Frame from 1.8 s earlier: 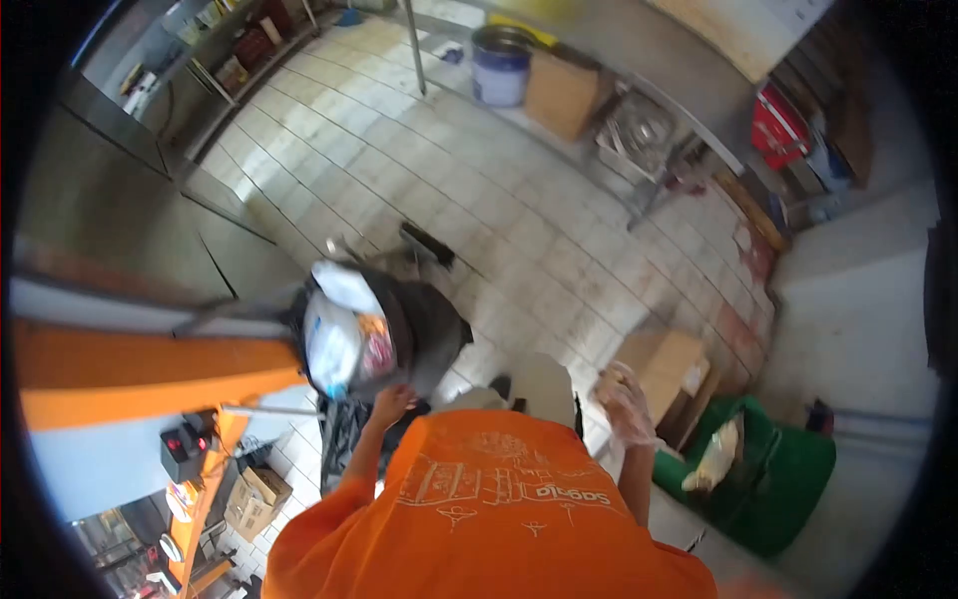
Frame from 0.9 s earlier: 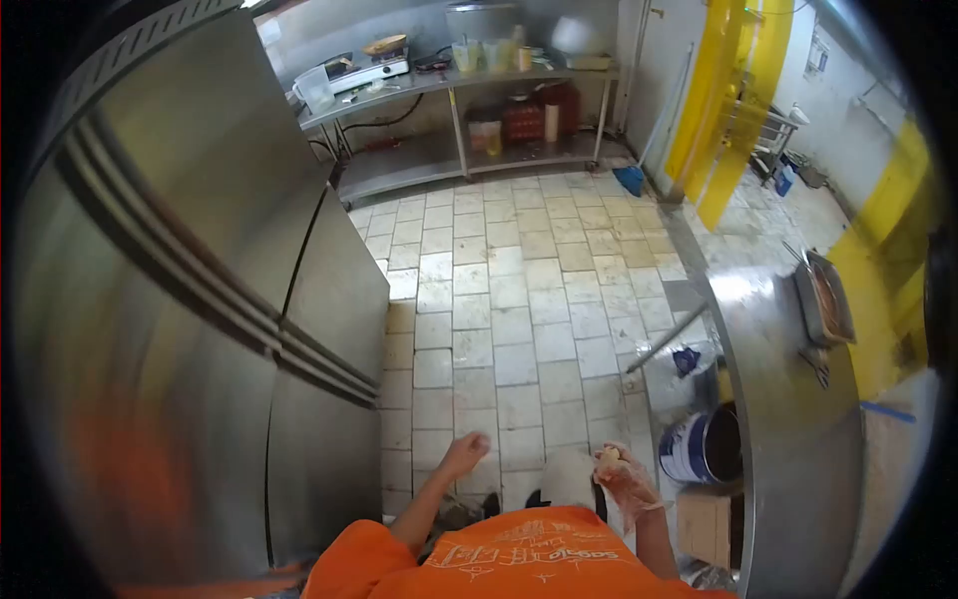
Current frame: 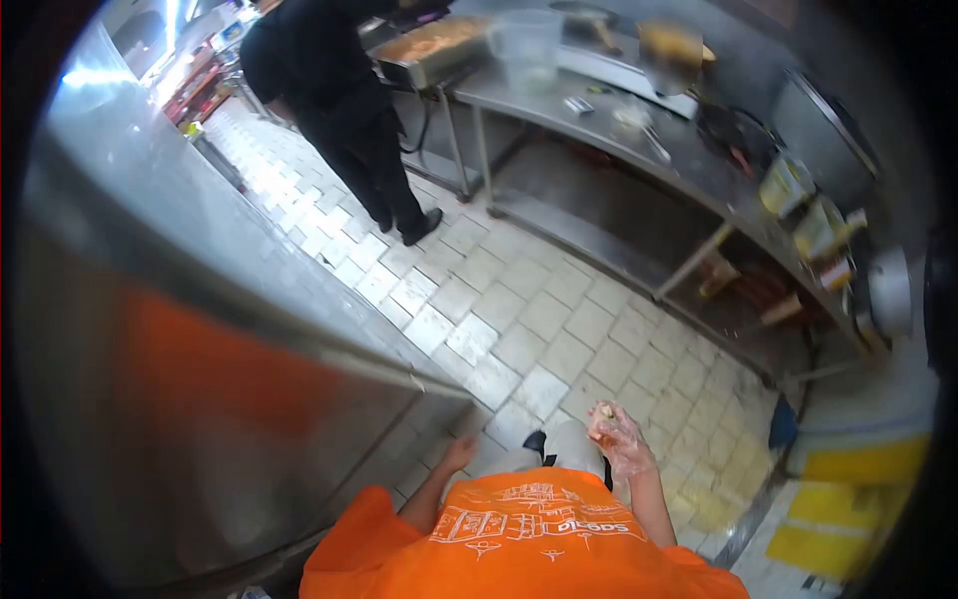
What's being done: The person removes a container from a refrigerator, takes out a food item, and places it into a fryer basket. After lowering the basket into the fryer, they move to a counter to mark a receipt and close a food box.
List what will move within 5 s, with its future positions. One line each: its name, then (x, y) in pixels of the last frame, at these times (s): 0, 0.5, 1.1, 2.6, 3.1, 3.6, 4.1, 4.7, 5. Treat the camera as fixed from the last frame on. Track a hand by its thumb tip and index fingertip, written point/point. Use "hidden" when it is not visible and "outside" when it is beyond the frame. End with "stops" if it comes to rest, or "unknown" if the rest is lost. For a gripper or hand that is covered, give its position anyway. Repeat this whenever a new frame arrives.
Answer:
pale food pieces: (605, 413) (444, 176) (313, 169) (245, 109) (233, 94) (230, 85) stops
left hand: (474, 450)/(474, 448) (430, 300)/(430, 301) (290, 204)/(290, 208) (226, 163)/(227, 167) (221, 111)/(223, 112) (231, 46)/(235, 47) (229, 44)/(231, 45) (223, 54)/(225, 52) (226, 58)/(229, 55)
right hand: (601, 425)/(600, 402) (446, 183)/(441, 183) (311, 168)/(313, 173) (242, 111)/(245, 113) (231, 95)/(233, 96) (227, 87)/(230, 87) (233, 81)/(237, 80) stops

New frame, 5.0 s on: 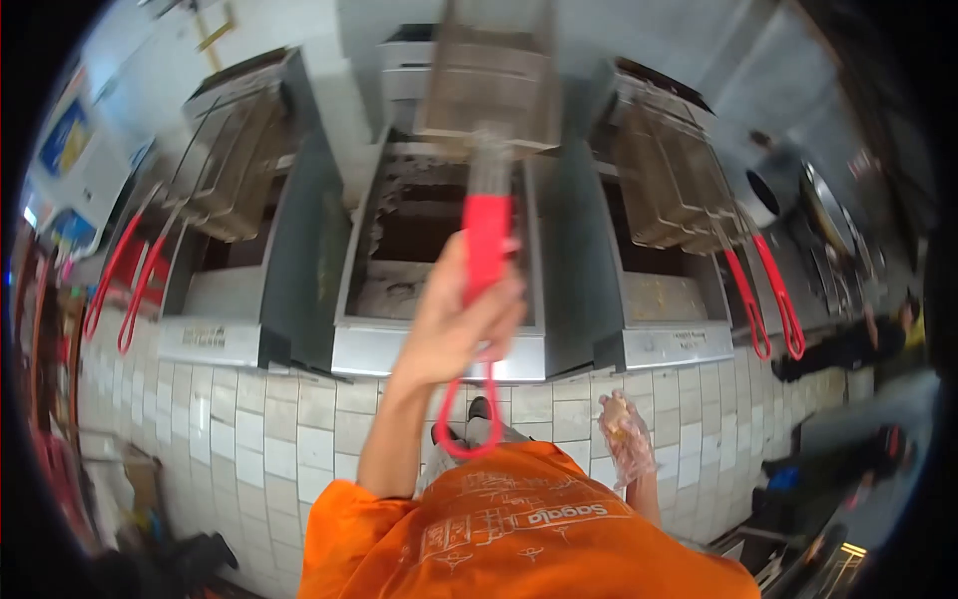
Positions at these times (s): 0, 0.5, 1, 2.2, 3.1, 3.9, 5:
pale food pieces: (614, 416) (621, 378) (571, 370) (421, 223) (412, 214) (396, 233) (417, 243)
wire fryer basket with red handle: (491, 78) (424, 186) (414, 189) (403, 202) (398, 197) (384, 197) (366, 205)
left hand: (521, 288)/(515, 237) (445, 306)/(442, 288) (402, 287)/(404, 272) (386, 327)/(388, 323) (384, 318)/(385, 316) (369, 413)/(369, 400) (364, 412)/(366, 397)
right hand: (624, 419)/(620, 394) (623, 394)/(613, 367) (583, 389)/(578, 362) (412, 204)/(410, 202) (410, 196)/(407, 195) (390, 235)/(389, 224) (405, 220)/(409, 215)

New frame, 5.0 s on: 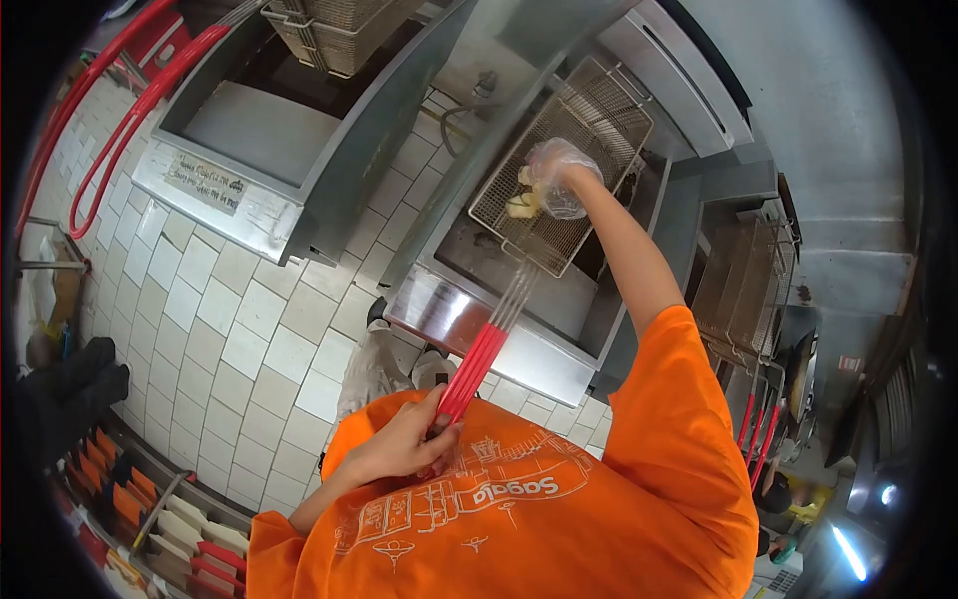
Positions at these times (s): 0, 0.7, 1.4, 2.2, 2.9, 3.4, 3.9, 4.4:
pale food pieces: (525, 196) (527, 199) (530, 199) (511, 191) (655, 180) (629, 198) (633, 217) hidden
wire fryer basket with red handle: (561, 168) (530, 175) (513, 180) (538, 169) (665, 156) (645, 173) (644, 193) hidden
left hand: (459, 427)/(464, 406) (459, 425)/(462, 400) (458, 424)/(461, 398) (471, 419)/(476, 395) (520, 319)/(520, 310) (509, 323)/(507, 316) (399, 326)/(395, 342) (304, 502)/(298, 503)
right hand: (537, 173)/(539, 166) (537, 182)/(537, 166) (538, 188)/(530, 168) (560, 149)/(558, 143) (676, 338)/(686, 319) (650, 367)/(656, 354) (644, 382)/(647, 361) (257, 507)/(245, 485)

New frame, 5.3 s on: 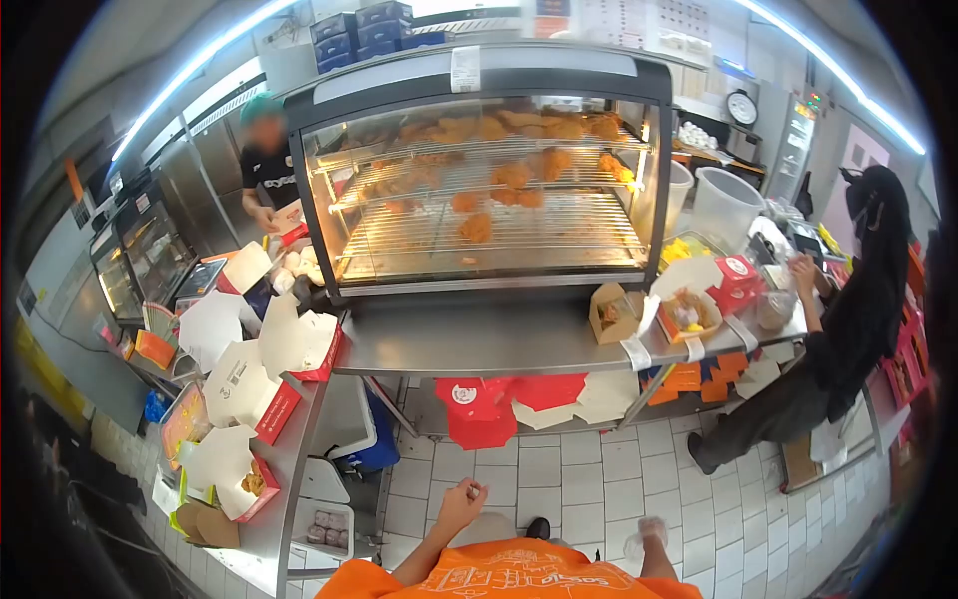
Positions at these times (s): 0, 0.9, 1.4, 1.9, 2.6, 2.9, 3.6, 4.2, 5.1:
clear plastic glove: hidden hidden hidden (631, 342) (503, 381) (479, 354) (600, 304) (646, 301) (525, 308)
left hand: (489, 490)/(480, 489) (442, 47)/(437, 41) (522, 209)/(520, 191) (604, 361)/(600, 354) (487, 379)/(482, 381) (475, 371)/(466, 367) (457, 358)/(446, 349) (609, 339)/(590, 306) (485, 293)/(453, 270)
right hand: (640, 527)/(640, 528) (632, 470)/(637, 474) (693, 406)/(694, 407) (630, 319)/(622, 322) (518, 381)/(508, 383) (480, 355)/(473, 350) (580, 320)/(588, 312) (637, 309)/(644, 312) (518, 322)/(511, 320)

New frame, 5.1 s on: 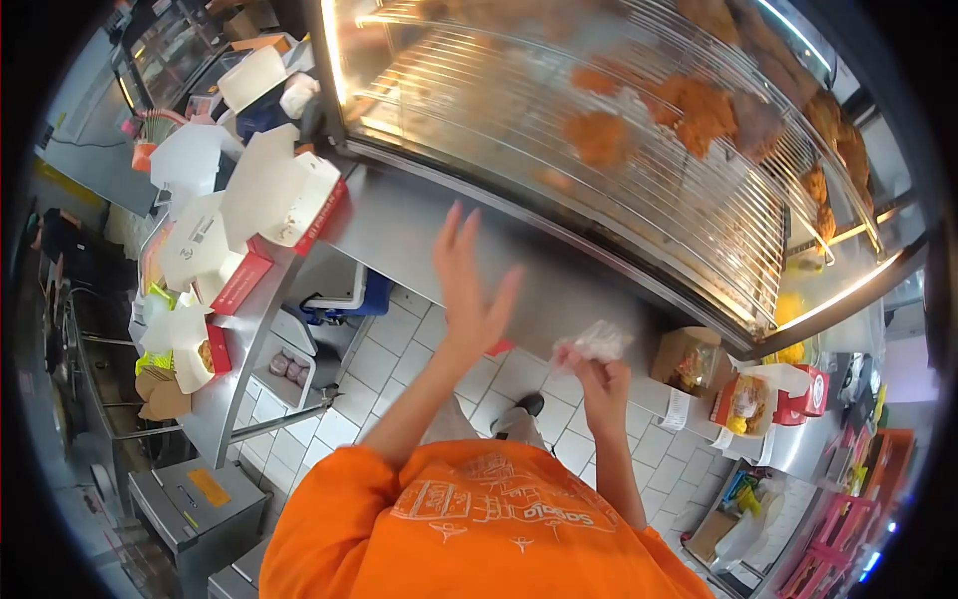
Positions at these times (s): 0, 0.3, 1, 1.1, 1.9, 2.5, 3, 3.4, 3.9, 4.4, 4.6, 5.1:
clear plastic glove: (594, 344) (538, 367) hidden hidden (410, 287) (355, 227) (335, 156) hidden hidden hidden hidden hidden
left hand: (551, 298)/(516, 232) (702, 254)/(721, 172) (789, 374)/(823, 287) (795, 385)/(830, 292) (339, 237)/(338, 233) (332, 218)/(330, 215) (334, 181)/(333, 168) (323, 171)/(313, 162) (503, 428)/(491, 430) (586, 444)/(573, 443) (640, 459)/(633, 457) (715, 444)/(705, 440)
right hand: (572, 361)/(565, 348) (526, 376)/(521, 369) (614, 391)/(600, 379) (608, 386)/(598, 375) (454, 305)/(435, 289) (437, 310)/(433, 288) (466, 388)/(470, 376) (564, 445)/(565, 435) (767, 485)/(769, 486) (825, 456)/(828, 455) (828, 445)/(830, 446) (834, 460)/(841, 455)

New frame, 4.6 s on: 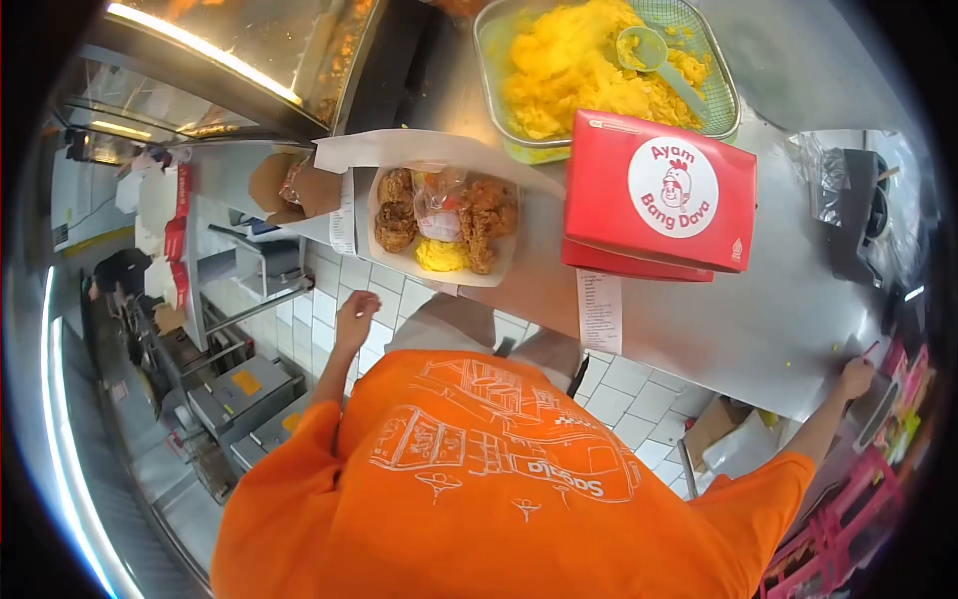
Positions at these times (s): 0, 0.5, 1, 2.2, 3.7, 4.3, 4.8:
pink pen: (867, 353) (832, 403) (460, 347) (492, 337) (393, 340) (382, 348) (365, 293)
white paper receipt: (440, 288) (439, 288) (428, 299) (332, 266) (361, 253) (370, 225) (368, 222)
open red and white box of fried chicken and egg: (445, 222) (445, 222) (445, 222) (462, 230) stops
left hand: (375, 299)/(374, 296) (434, 287)/(432, 279) (426, 302)/(422, 302) (325, 270)/(337, 264) (371, 243)/(372, 218) (380, 262)/(372, 209) (380, 261)/(371, 203)
right hand: (861, 356)/(865, 360) (830, 409)/(849, 404) (469, 332)/(479, 314) (492, 306)/(518, 315) (385, 318)/(392, 322) (380, 335)/(387, 332) (361, 283)/(366, 285)

